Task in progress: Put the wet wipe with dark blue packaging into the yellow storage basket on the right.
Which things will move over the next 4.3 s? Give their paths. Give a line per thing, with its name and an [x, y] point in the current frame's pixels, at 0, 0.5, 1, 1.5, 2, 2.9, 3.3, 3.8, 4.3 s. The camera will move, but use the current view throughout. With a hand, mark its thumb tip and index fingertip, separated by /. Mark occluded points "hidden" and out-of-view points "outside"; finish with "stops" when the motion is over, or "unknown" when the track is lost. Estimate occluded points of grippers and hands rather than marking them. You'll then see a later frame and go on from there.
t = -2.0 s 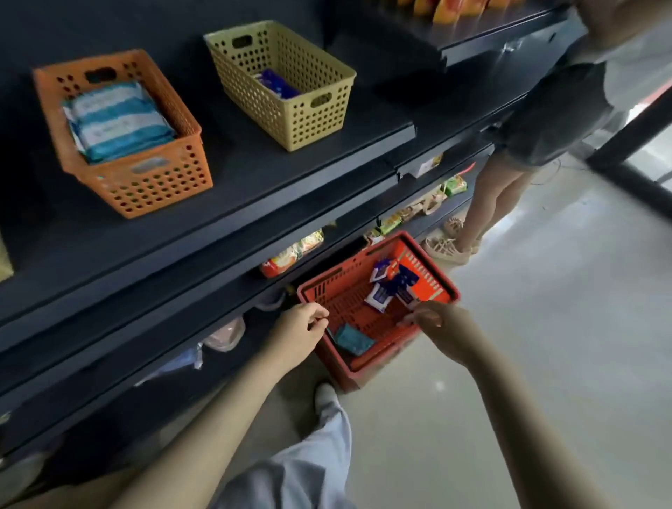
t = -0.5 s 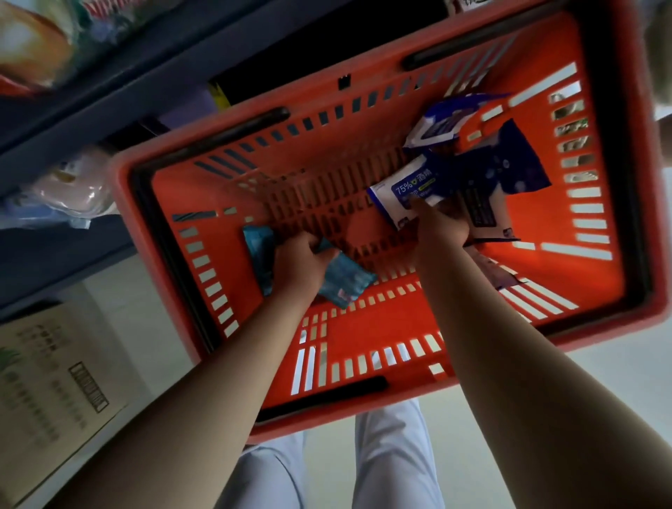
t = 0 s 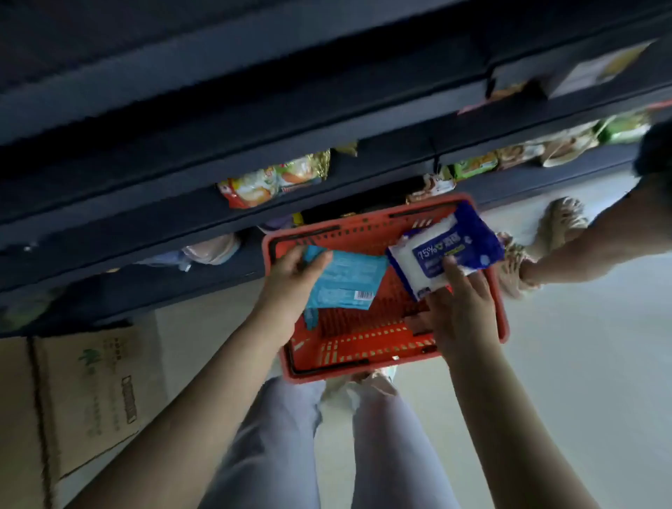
teal wet wipe pack: [344, 279] hidden hidden hidden outside hidden outside outside outside
dark blue wet wipe pack: [445, 251] outside hidden hidden outside outside stops
left hand: [337, 249]/[333, 255] outside unknown
right hand: [439, 260]/[443, 257] outside unknown

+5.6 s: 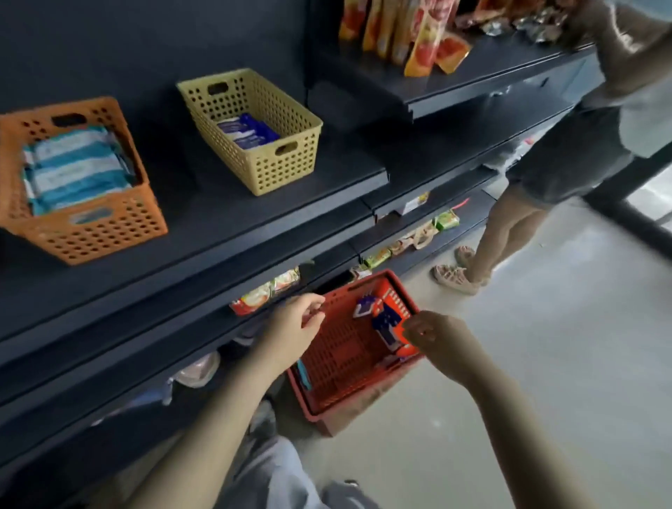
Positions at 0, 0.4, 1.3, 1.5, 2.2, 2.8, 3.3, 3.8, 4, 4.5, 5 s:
dark blue wet wipe pack: [366, 306] [366, 306] [369, 302] [369, 303] [355, 300] [319, 273] [74, 267] [87, 132] [125, 102] [146, 87] [147, 77]
dark blue wet wipe pack: [386, 330] [386, 330] [384, 321] [383, 321] [389, 314] [388, 237] [230, 224] [256, 102] [263, 92] [237, 114] [235, 114]
left hand: [322, 313]/[326, 301] [346, 344]/[345, 346] [364, 304]/[361, 312] [363, 304]/[361, 313] [345, 306]/[349, 310] [298, 276]/[303, 273] [87, 267]/[77, 246] [85, 128]/[79, 121] [120, 98]/[118, 95] [145, 90]/[141, 92] [126, 78]/[132, 82]
right hand: [413, 337]/[403, 336] [409, 347]/[399, 345] [388, 321]/[391, 326] [386, 323]/[391, 327] [396, 307]/[399, 309] [400, 226]/[396, 230] [230, 219]/[230, 217] [248, 98]/[261, 97] [255, 86]/[268, 90] [234, 117]/[238, 122] [231, 108]/[242, 115]

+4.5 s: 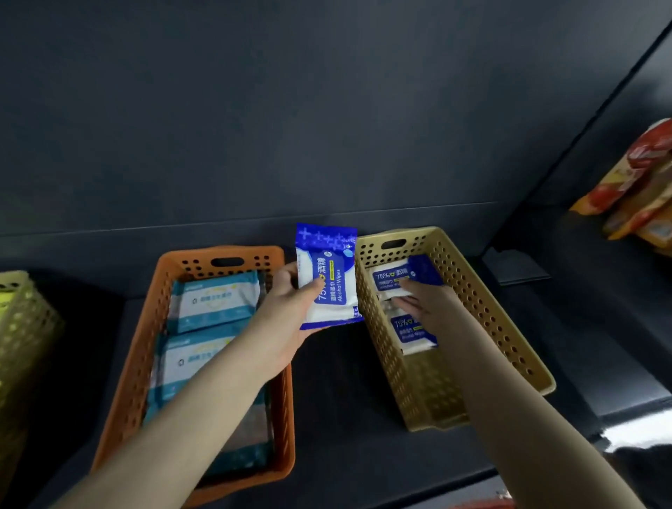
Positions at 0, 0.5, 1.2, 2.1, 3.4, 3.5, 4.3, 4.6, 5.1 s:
dark blue wet wipe pack: [328, 276] [335, 271] [429, 291] [424, 327] stops
left hand: [324, 276]/[315, 264] [310, 265]/[311, 257] [387, 250]/[396, 241] [386, 274]/[371, 239] outside outside outside outside outside
right hand: [401, 284]/[402, 287] [405, 278]/[413, 285] [439, 294]/[444, 285] [441, 332]/[456, 340] outside outside outside outside outside

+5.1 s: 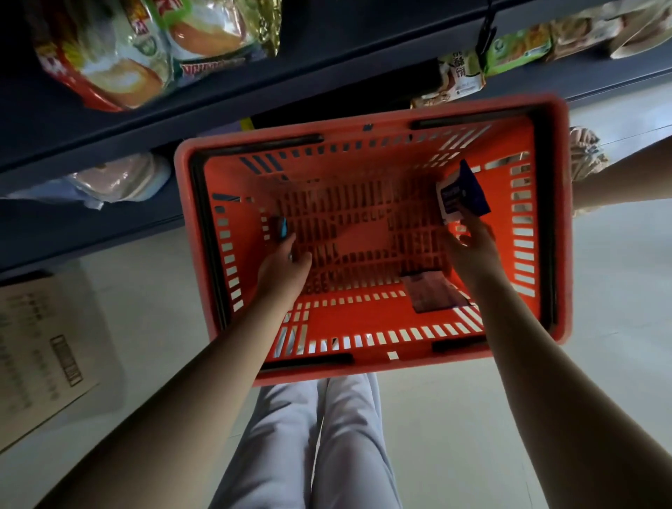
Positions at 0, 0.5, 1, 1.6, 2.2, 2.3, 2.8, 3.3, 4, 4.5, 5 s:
teal wet wipe pack: [284, 231] [305, 246] [284, 272] hidden hidden hidden hidden hidden hidden hidden hidden
dark blue wet wipe pack: [462, 194] [462, 190] [539, 227] hidden hidden hidden hidden hidden hidden hidden hidden
left hand: [308, 246]/[294, 227] [309, 248]/[302, 226] [295, 295]/[263, 243] unknown
right hand: [438, 227]/[454, 200] [436, 218]/[454, 186] [528, 276]/[551, 241] unknown

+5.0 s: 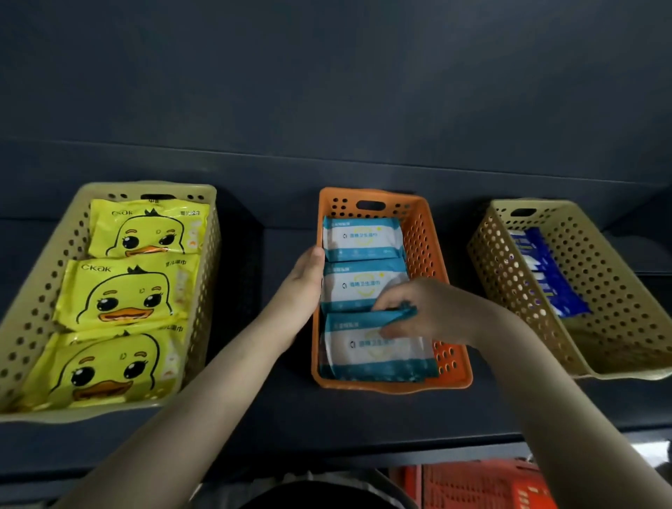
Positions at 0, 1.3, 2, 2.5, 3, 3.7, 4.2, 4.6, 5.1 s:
dark blue wet wipe pack: outside outside outside outside outside outside outside outside [562, 363]
left hand: [321, 242]/[332, 242] outside outside outside/[416, 479] [441, 508]/[418, 481] outside/[460, 496] outside outside [492, 330]/[490, 318]
right hand: [378, 330]/[367, 318] outside outside outside outside outside outside outside/[645, 497] [625, 338]/[581, 313]

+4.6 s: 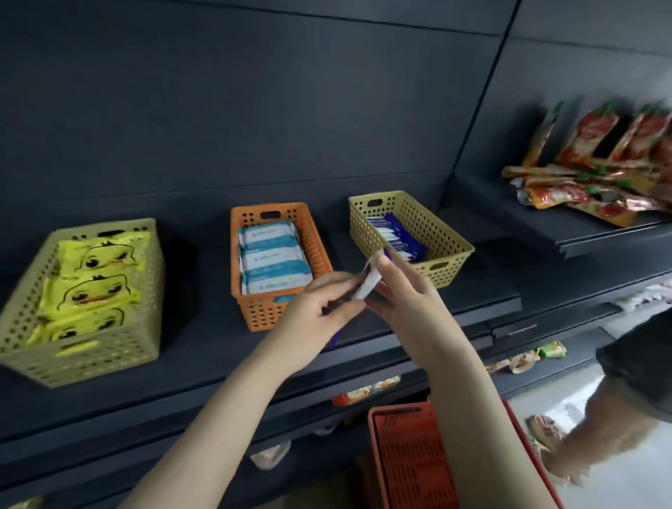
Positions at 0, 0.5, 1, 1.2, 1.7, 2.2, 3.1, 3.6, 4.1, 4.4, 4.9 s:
dark blue wet wipe pack: [363, 285] [346, 230] [400, 185] [417, 201] [382, 212] [382, 215] stops
left hand: [364, 301]/[374, 273] [318, 230]/[319, 227] [359, 205]/[360, 203] [370, 204]/[352, 193] [372, 215]/[359, 199] [371, 216]/[358, 202] [371, 216]/[359, 201] [366, 217]/[351, 206] [293, 238]/[283, 221] [281, 227]/[275, 211] [130, 215]/[130, 197]
right hand: [374, 257]/[366, 254] [370, 211]/[359, 213] [413, 177]/[405, 179] [421, 183]/[419, 184] [382, 236]/[370, 228] [391, 243]/[383, 232] [386, 244]/[379, 228] [390, 236]/[386, 219] [380, 234]/[377, 224] [377, 215]/[376, 200] [218, 210]/[214, 189]

